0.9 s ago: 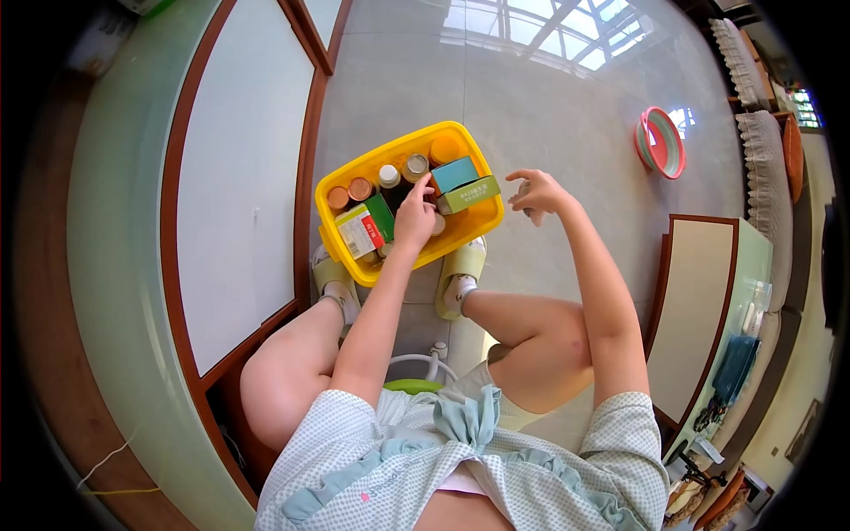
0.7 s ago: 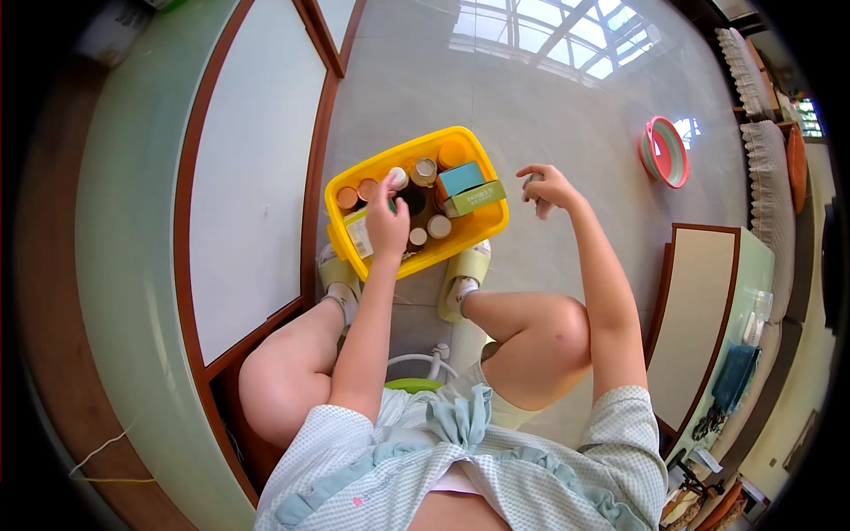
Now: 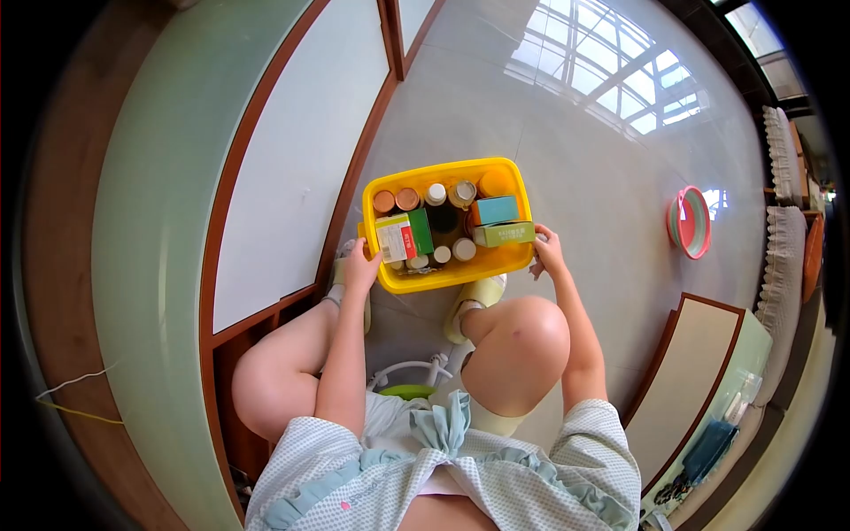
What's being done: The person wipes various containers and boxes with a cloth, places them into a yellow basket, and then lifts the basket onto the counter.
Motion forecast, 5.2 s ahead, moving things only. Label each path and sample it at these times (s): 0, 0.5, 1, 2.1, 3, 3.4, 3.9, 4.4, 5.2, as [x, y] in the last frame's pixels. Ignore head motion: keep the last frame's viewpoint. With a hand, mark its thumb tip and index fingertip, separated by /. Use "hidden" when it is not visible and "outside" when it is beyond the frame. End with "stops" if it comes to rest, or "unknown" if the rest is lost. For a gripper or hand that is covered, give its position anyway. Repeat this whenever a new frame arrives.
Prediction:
yellow plastic basket of containers: [448, 226] [451, 223] [462, 222] [413, 184] [435, 199] [419, 162] [392, 137] [396, 145] [381, 138]
small grey cloth: [538, 260] [541, 252] [563, 239] [737, 138] [726, 48] outside outside outside [631, 32]
left hand: [379, 253]/[367, 240] [384, 265]/[376, 241] [389, 273]/[380, 242] [241, 458]/[185, 365] outside outside [454, 519]/[365, 503] outside/[381, 514] [431, 530]/[366, 504]
right hand: [528, 235]/[527, 228] [531, 242]/[529, 224] [551, 240]/[548, 225] [704, 147]/[693, 110] [706, 61]/[682, 31] [664, 9]/outside outside outside outside

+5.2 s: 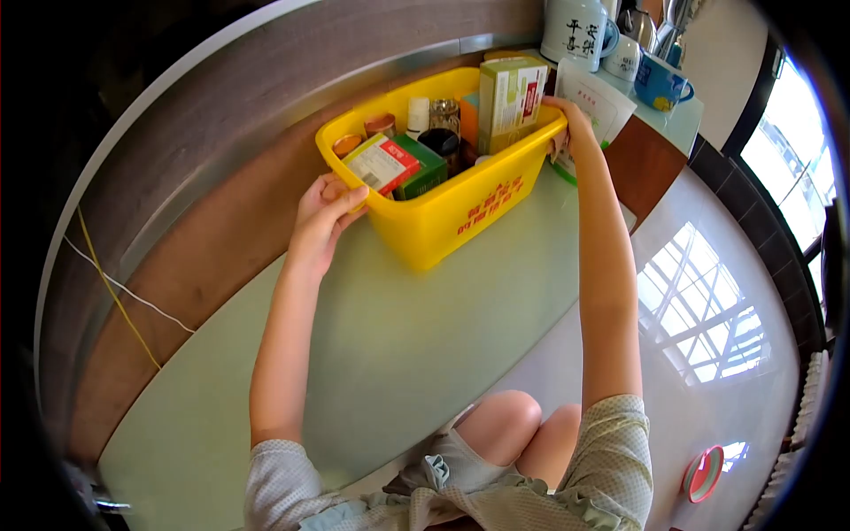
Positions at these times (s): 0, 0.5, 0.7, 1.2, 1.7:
small grey cloth: [555, 146] [599, 245] [600, 290] [585, 355] [562, 403]
left hand: [359, 185]/[352, 178] [362, 189]/[332, 175] [418, 232]/[392, 206] [491, 411]/[494, 412] [558, 413]/[545, 402]
right hand: [548, 97]/[544, 103] [601, 204]/[587, 200] [599, 249]/[587, 252] [573, 324]/[569, 333] [573, 403]/[562, 380]

